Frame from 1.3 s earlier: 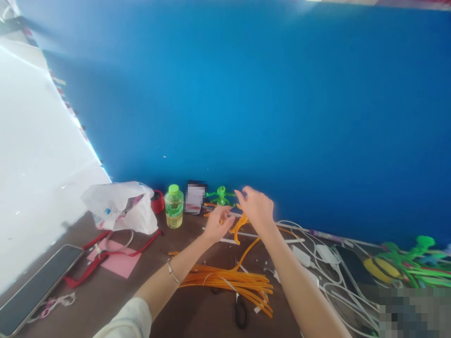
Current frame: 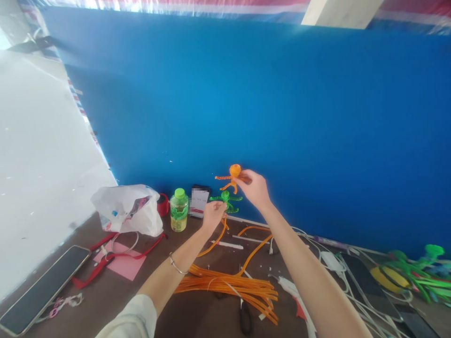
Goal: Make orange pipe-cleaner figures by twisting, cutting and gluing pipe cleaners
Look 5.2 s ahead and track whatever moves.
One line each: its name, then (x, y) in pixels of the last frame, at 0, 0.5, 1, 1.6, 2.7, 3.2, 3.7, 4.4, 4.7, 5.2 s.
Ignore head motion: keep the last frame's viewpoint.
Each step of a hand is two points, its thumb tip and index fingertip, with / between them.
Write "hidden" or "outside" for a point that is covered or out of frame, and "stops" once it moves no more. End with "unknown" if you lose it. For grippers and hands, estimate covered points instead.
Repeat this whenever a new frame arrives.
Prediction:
orange pipe-cleaner figure: (233, 179) (228, 185) (221, 186) (223, 184) (226, 196) (229, 195) (228, 196) (245, 188) (239, 184) (237, 188)
right hand: (234, 178)/(235, 175) (231, 182)/(232, 185) (233, 184)/(233, 184) (236, 186)/(235, 188) (229, 194)/(225, 191) (232, 193)/(229, 193) (232, 195)/(231, 190) (237, 191)/(242, 185) (237, 190)/(239, 185) (238, 194)/(236, 189)

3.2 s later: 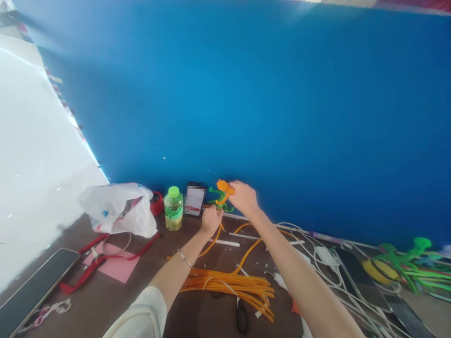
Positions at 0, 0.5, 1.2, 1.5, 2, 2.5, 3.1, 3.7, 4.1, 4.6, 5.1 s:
orange pipe-cleaner figure: (225, 192) (225, 193) (241, 185) (236, 181) (233, 185) (237, 182) (229, 179) (223, 184) (226, 182) stops
left hand: (220, 208)/(217, 211) (221, 207)/(216, 209) (218, 207)/(215, 201) (227, 197)/(229, 194) (231, 196)/(230, 196) (228, 199)/(232, 196) (218, 190)/(219, 186) (219, 190)/(222, 188) (225, 194)/(222, 191) stops
right hand: (228, 191)/(226, 190) (228, 192)/(227, 187) (233, 189)/(239, 182) (233, 187)/(235, 182) (235, 192)/(232, 186) (232, 193)/(234, 185) (234, 187)/(232, 189) (232, 191)/(228, 190) (233, 189)/(229, 188) (231, 190)/(230, 190) (231, 189)/(233, 186)

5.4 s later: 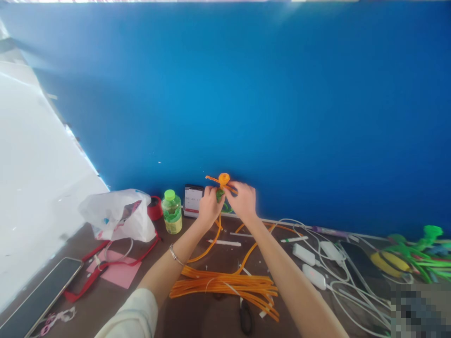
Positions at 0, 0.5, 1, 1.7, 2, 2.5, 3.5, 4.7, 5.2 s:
bundle of orange pipe cleaners: (225, 284) (225, 284) (225, 284) (225, 284) (225, 284) (216, 287) (218, 291) (184, 268) (176, 270)
bent white pipe cleaner: (230, 286) (230, 286) (230, 286) (230, 286) (230, 286) hidden hidden (185, 257) (257, 282)
left hand: (223, 195)/(219, 189) (223, 196)/(218, 190) (224, 199)/(217, 189) (211, 244)/(209, 244) (214, 248)/(216, 250) (204, 305)/(208, 281) (192, 298)/(199, 282) (187, 294)/(191, 289) (177, 300)/(183, 290)
right hand: (226, 187)/(226, 186) (228, 187)/(225, 186) (228, 188)/(228, 183) (268, 236)/(269, 228) (272, 275)/(271, 265) (218, 303)/(221, 278) (261, 302)/(249, 281) (220, 304)/(222, 294) (209, 293)/(205, 286)

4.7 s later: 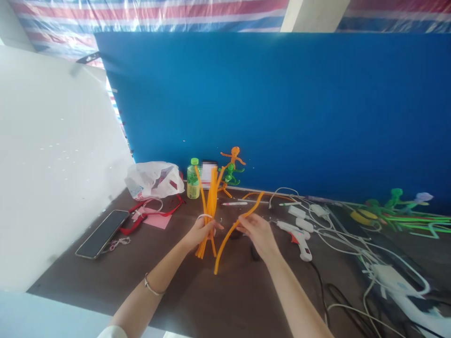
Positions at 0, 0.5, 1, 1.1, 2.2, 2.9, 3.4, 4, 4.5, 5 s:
bundle of orange pipe cleaners: (210, 212) (205, 210) (195, 215) (199, 219) (205, 216) (209, 216) (207, 215) (202, 212) (202, 214) (197, 217)
single orange pipe cleaner: hidden hidden hidden hidden (282, 282) (282, 282) (279, 279) (271, 276) stops
bent white pipe cleaner: (206, 216) (264, 231) stops
short white pipe-cleaner piece: hidden hidden (219, 233) (242, 215) hidden hidden hidden hidden hidden hidden
left hand: (216, 220)/(217, 223) (211, 220)/(212, 220) (201, 227)/(205, 227) (209, 238)/(216, 236) (202, 225)/(196, 222) (195, 224)/(195, 219) (199, 228)/(198, 236) (213, 242)/(209, 241) (191, 220)/(191, 226) (178, 223)/(176, 227)
right hand: (241, 216)/(241, 216) (231, 221)/(227, 219) (225, 221)/(219, 224) (252, 210)/(245, 204) (275, 273)/(271, 267) (273, 288)/(268, 279) (266, 288)/(261, 290) (254, 276)/(248, 277) (249, 270)/(244, 271) (247, 269)/(244, 272)

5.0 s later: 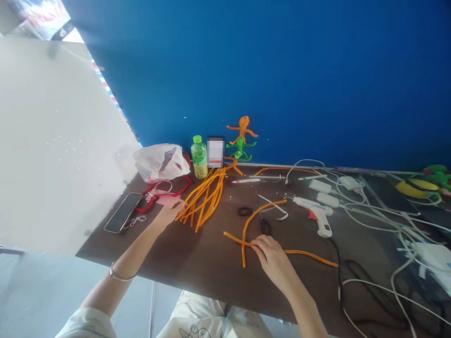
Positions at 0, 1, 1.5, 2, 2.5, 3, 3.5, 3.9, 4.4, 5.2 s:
single orange pipe cleaner: (277, 251) (247, 224) (244, 217) (239, 215) (241, 216) (238, 215) (233, 212) (234, 213) (206, 207) (208, 210)
single orange pipe cleaner: (246, 224) (246, 224) (246, 224) (246, 224) (246, 224) (246, 224) (246, 224) (246, 224) (246, 224) (202, 220)
left hand: (185, 203)/(185, 207) (247, 224)/(249, 234) (242, 218)/(245, 226) (237, 216)/(240, 224) (241, 216)/(243, 223) (238, 214)/(241, 221) (234, 212)/(237, 219) (233, 214)/(237, 219) (211, 200)/(212, 206) (208, 199)/(211, 197)
right hand: (256, 244)/(253, 246) (251, 217)/(257, 210) (253, 208)/(250, 209) (247, 207)/(246, 211) (258, 206)/(253, 209) (247, 206)/(246, 208) (253, 205)/(249, 205) (245, 208)/(243, 210) (268, 214)/(265, 223) (228, 238)/(221, 235)

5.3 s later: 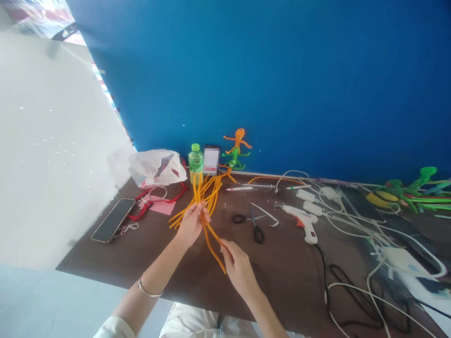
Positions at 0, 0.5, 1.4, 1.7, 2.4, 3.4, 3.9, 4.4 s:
bundle of orange pipe cleaners: (202, 197) (202, 197) (202, 204) (211, 199) (213, 206) (221, 218) (224, 211) (217, 194)
single orange pipe cleaner: (203, 217) (163, 193) hidden hidden hidden hidden hidden hidden
single orange pipe cleaner: (204, 227) (163, 191) hidden hidden hidden hidden hidden hidden
left hand: (202, 204)/(204, 203) (173, 189)/(171, 193) (212, 202)/(208, 201) (218, 191)/(217, 187) (198, 179)/(199, 198) (191, 188)/(191, 201) (208, 205)/(207, 199) (191, 205)/(173, 193)
right hand: (224, 249)/(217, 243) (218, 229)/(214, 230) (205, 212)/(207, 210) (214, 209)/(211, 210) (227, 222)/(224, 222) (242, 223)/(241, 223) (246, 224)/(245, 224) (252, 216)/(244, 215)

